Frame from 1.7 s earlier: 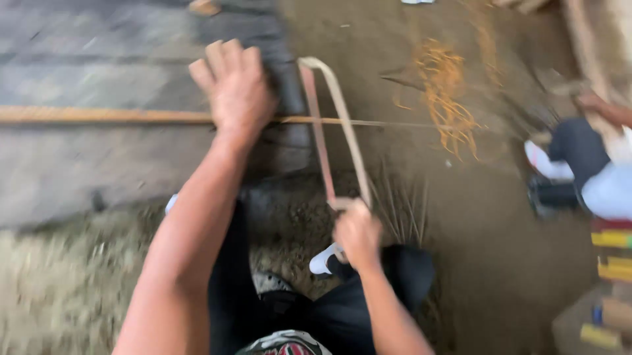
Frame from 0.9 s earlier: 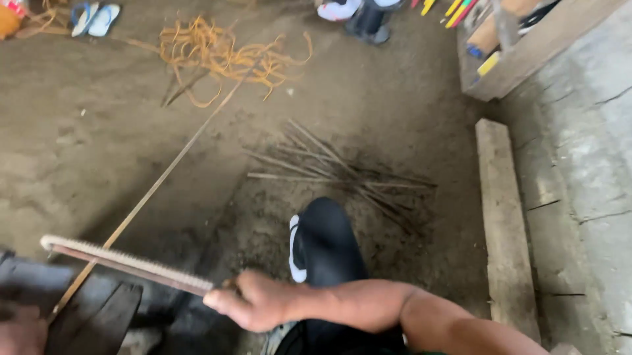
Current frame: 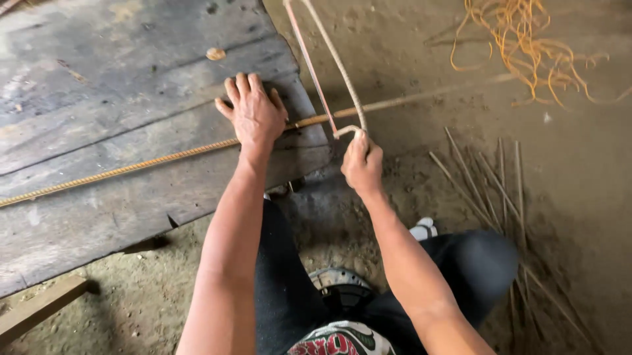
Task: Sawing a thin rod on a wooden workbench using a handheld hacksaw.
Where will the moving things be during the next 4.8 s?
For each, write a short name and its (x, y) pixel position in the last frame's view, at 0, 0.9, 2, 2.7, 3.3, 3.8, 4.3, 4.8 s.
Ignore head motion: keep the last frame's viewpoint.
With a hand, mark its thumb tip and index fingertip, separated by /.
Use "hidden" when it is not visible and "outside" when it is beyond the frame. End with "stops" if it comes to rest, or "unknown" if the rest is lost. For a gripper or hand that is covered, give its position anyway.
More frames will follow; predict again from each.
hacksaw with bent rebar frame: (328, 69) (336, 102) (357, 170) (364, 169) (360, 171) (350, 133) (327, 67) (338, 91)
long rusty rebar rod: (222, 145) (218, 143) (222, 141) (230, 142) (228, 143) (227, 142) (227, 139) (234, 139)
right hand: (356, 180)/(347, 194) (361, 174)/(351, 178) (370, 232)/(362, 242) (373, 239)/(375, 241) (377, 237)/(371, 250) (364, 208)/(358, 210) (337, 148)/(339, 155) (333, 162)/(337, 180)

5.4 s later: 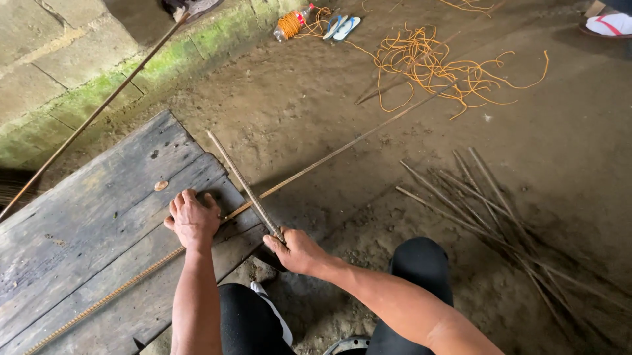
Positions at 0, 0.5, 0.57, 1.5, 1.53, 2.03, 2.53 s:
hacksaw with bent rebar frame: (245, 187) (245, 184) (243, 184) (236, 192) (235, 194) (313, 219) (302, 226)
right hand: (269, 239)/(280, 250) (269, 242)/(282, 252) (268, 241)/(282, 251) (278, 239)/(292, 255) (277, 240)/(292, 257) (365, 281)/(352, 282) (352, 294)/(355, 320)

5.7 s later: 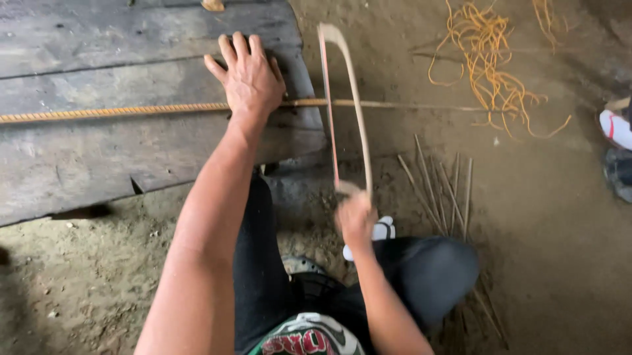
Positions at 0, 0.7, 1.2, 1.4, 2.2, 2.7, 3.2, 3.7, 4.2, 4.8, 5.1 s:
hacksaw with bent rebar frame: (346, 113) (355, 147) (346, 87) (352, 168) (347, 77) (349, 116) (353, 147) outside (261, 2) (267, 21) (267, 21)
long rusty rebar rod: (217, 106) (221, 105) (218, 103) (219, 108) (215, 104) (219, 108) (217, 102) (201, 106) (209, 106) (213, 109) (197, 104)
left hand: (271, 62)/(255, 46) (272, 63)/(256, 49) (271, 63)/(255, 47) (271, 62)/(254, 46) (270, 64)/(253, 48) (270, 62)/(252, 44) (270, 64)/(256, 46) (268, 64)/(258, 36) (274, 74)/(266, 52) (270, 71)/(266, 52) (295, 50)/(295, 47)
right hand: (362, 194)/(340, 185) (372, 236)/(365, 241) (368, 180)/(355, 193) (365, 243)/(362, 257) (368, 168)/(350, 188) (369, 201)/(347, 193) (368, 230)/(366, 234) (337, 54)/(349, 81) (354, 45)/(355, 58) (383, 120)/(386, 115) (413, 98)/(423, 96)

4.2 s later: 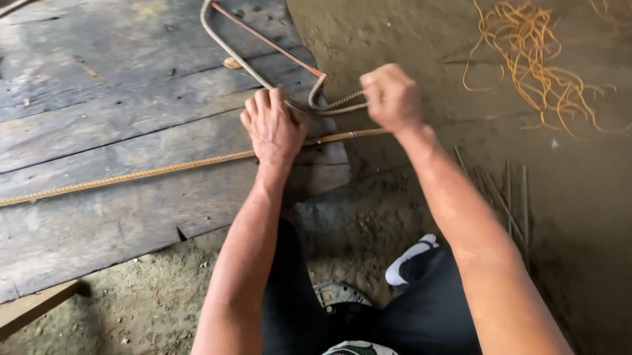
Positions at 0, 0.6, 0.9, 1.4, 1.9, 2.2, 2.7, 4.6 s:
hacksaw with bent rebar frame: (276, 57) (281, 70) stops
long rusty rebar rod: (237, 156) (242, 156) (224, 160) (174, 182) (144, 167) (154, 174) (220, 115) (183, 156)
short cut rebar piece: hidden hidden hidden hidden (388, 168) (429, 144) (561, 151) (278, 184)
left hand: (294, 118)/(284, 101) (290, 117)/(284, 101) (306, 102)/(306, 99) (331, 135)/(306, 138) (295, 97)/(271, 102) (303, 114)/(286, 119) (287, 108)/(275, 95) (277, 191)/(265, 186)
right hand: (368, 81)/(371, 92) (412, 141)/(415, 136) (441, 118)/(451, 115) (456, 146)/(462, 143) (393, 179)/(392, 182) (423, 143)/(420, 144) (565, 154)/(561, 153) (551, 158)/(526, 143)

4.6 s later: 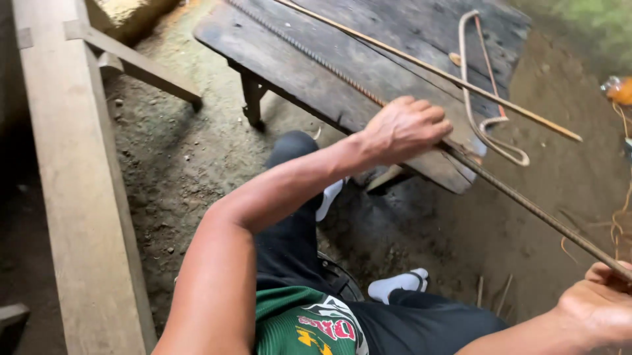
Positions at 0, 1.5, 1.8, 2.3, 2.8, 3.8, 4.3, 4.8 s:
long rusty rebar rod: (425, 65) (411, 60) (398, 61) (388, 55) (370, 43) (369, 56) (335, 33) (381, 59)
short cut rebar piece: (434, 138) (400, 68) (393, 70) (393, 66) (389, 64) (385, 74) (384, 70) (386, 68)
left hand: (444, 136)/(442, 126) (420, 69)/(381, 71) (408, 73)/(394, 78) (432, 66)/(399, 72) (430, 66)/(398, 76) (394, 73)/(420, 73) (425, 66)/(392, 79) (423, 60)/(388, 74)
right hand: outside (545, 154)/(570, 151) (549, 157)/(569, 162) (553, 151)/(570, 155) (541, 147)/(558, 153) (555, 210)/(560, 221) unknown

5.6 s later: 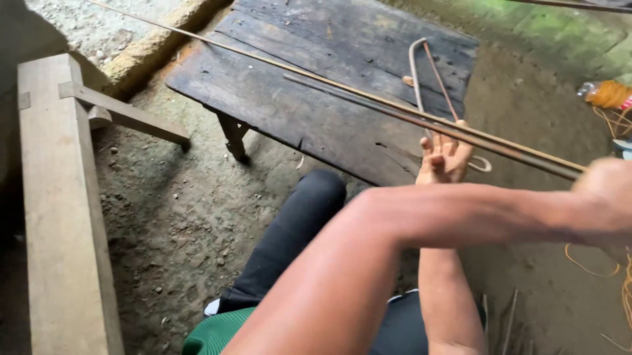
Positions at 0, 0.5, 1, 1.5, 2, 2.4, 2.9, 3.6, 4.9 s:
long rusty rebar rod: (346, 88) (343, 101) (350, 112) (383, 116) (388, 148) (392, 157) (387, 162) (435, 183) (494, 216)
short cut rebar piece: (474, 141) (483, 173) (487, 189) (584, 201) (587, 250) (580, 254) (553, 249) (574, 256) (605, 279)
left hand: (628, 208)/(631, 214) (596, 245)/(607, 258) (597, 263)/(599, 262) (447, 173)/(458, 132) (477, 190)/(478, 196) (473, 208)/(464, 201) (465, 222)/(456, 196) (471, 212)/(445, 192) (491, 224)/(462, 208)
right hand: (438, 161)/(464, 125) (534, 169)/(489, 170) (516, 165)/(480, 183) outside (627, 243)/(617, 266) (605, 242)/(586, 260) (572, 236)/(558, 253) (583, 238)/(559, 250) (587, 246)/(564, 252)

